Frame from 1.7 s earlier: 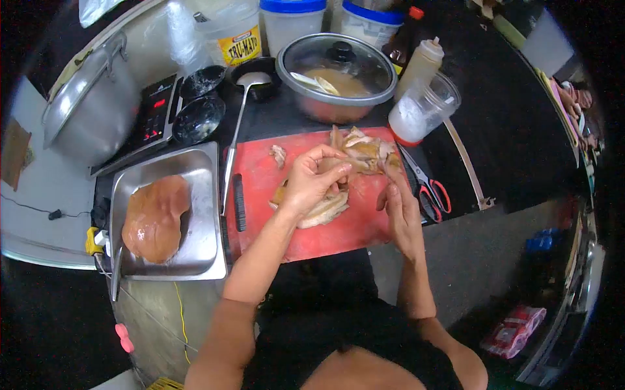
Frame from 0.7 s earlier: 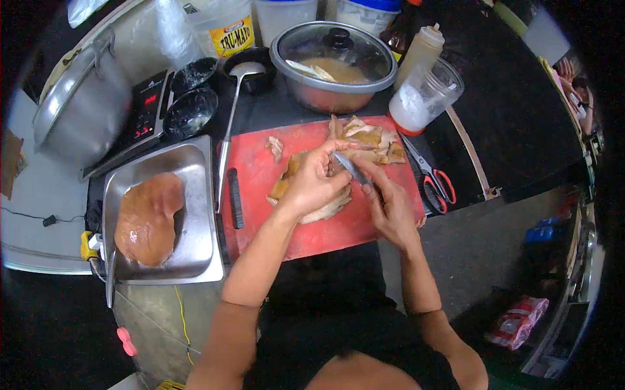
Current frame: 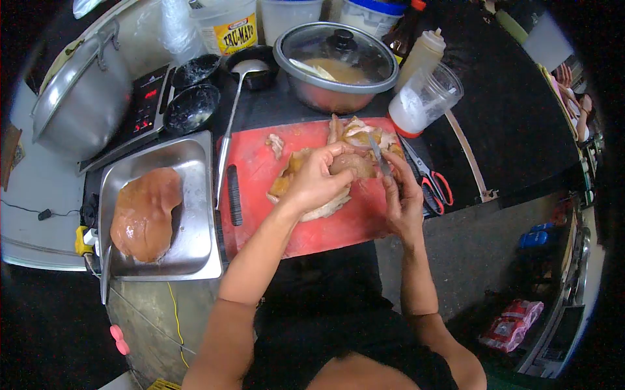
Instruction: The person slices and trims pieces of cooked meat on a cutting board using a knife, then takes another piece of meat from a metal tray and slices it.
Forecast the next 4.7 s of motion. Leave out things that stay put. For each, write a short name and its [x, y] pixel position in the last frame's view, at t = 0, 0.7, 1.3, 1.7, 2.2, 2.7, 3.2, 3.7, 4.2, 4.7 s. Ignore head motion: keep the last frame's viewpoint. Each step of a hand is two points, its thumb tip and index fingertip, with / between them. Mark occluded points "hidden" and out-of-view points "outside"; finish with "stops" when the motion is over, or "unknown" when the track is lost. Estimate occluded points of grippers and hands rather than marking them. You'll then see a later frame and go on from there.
small knife with black handle: [384, 166] [372, 176] [374, 181] [375, 187] [377, 172] [372, 179] [363, 181] [379, 170] [362, 171] [362, 176]
small piece of cooked meat with brown skin: [352, 166] [345, 168] [346, 170] [344, 175] [353, 171] [346, 173] [343, 172] [341, 167] stops
right hand: [385, 178]/[383, 154] [375, 190]/[373, 164] [373, 194]/[373, 165] [376, 196]/[378, 165] [379, 190]/[380, 163] [373, 191]/[375, 163] [366, 198]/[366, 168] [381, 183]/[385, 151] [373, 185]/[372, 163] [366, 187]/[365, 163]

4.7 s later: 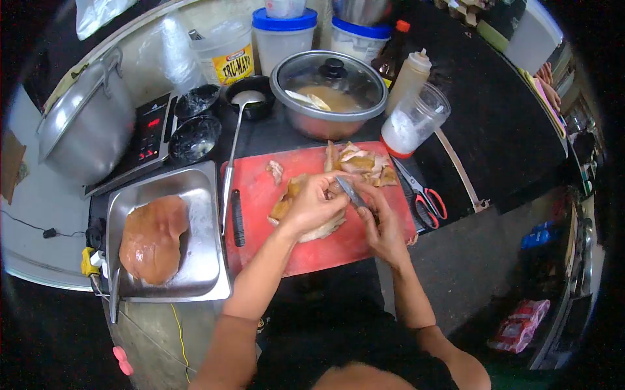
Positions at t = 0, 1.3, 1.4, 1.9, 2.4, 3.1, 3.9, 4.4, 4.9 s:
small knife with black handle: [356, 200] [360, 202] [361, 202] [368, 202] [366, 201] [380, 197] [363, 205] [362, 207] [373, 204]
small piece of cooked meat with brown skin: [336, 189] [341, 188] [341, 189] [344, 189] [346, 191] [346, 198] [341, 193] [341, 192] [348, 195]
right hand: [361, 209]/[359, 188] [366, 213]/[362, 192] [367, 211]/[361, 191] [372, 209]/[373, 186] [370, 210]/[367, 192] [383, 210]/[382, 189] [372, 217]/[369, 198] [368, 218]/[365, 195] [377, 215]/[375, 193]

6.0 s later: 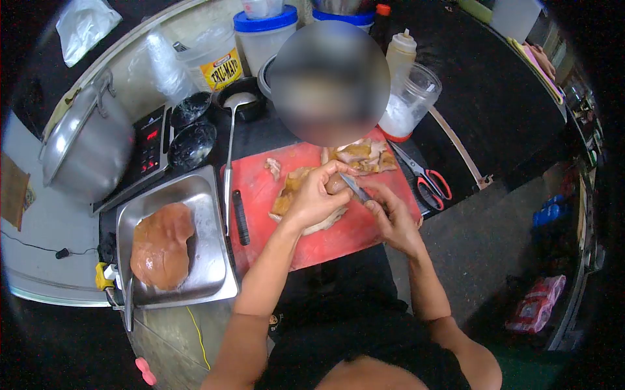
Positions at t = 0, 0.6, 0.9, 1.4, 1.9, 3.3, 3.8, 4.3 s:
small knife with black handle: [361, 194] [427, 230] [421, 237] [411, 247] [422, 269] [363, 184] [349, 182] [352, 179]
small piece of cooked meat with brown skin: [338, 183] [338, 175] [338, 174] [342, 177] [343, 173] [333, 170] [325, 173] [328, 174]
left hand: [349, 193]/[354, 173] [344, 180]/[343, 153] [343, 179]/[341, 152] [346, 181]/[345, 154] [348, 180]/[347, 158] [338, 167]/[336, 161] [342, 178]/[338, 165] [343, 182]/[342, 171]
right hand: [368, 203]/[361, 182] [427, 232]/[432, 230] [422, 236]/[424, 235] [413, 242]/[413, 248] [424, 270]/[425, 274] [364, 192]/[363, 165] [357, 193]/[349, 165] [363, 189]/[354, 169]

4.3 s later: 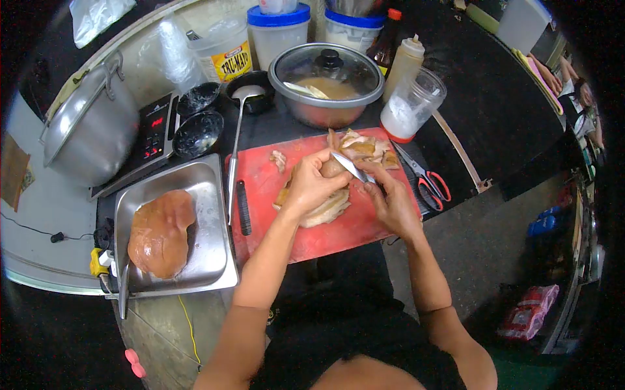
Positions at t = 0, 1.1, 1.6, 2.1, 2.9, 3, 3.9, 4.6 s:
small knife with black handle: [358, 174] [369, 172] [358, 180] [357, 181] [355, 178] [355, 178] [370, 191] [370, 190]
left hand: [349, 176]/[348, 165] [350, 180]/[351, 166] [347, 177]/[346, 165] [345, 177]/[343, 165] [345, 175]/[345, 164] [348, 176]/[346, 164] [347, 174]/[351, 153] [345, 168]/[346, 154]
right hand: [368, 184]/[361, 163] [377, 184]/[371, 162] [367, 191]/[360, 172] [362, 188]/[356, 167] [361, 187]/[356, 166] [362, 188]/[357, 168] [370, 196]/[367, 176] [374, 201]/[369, 177]

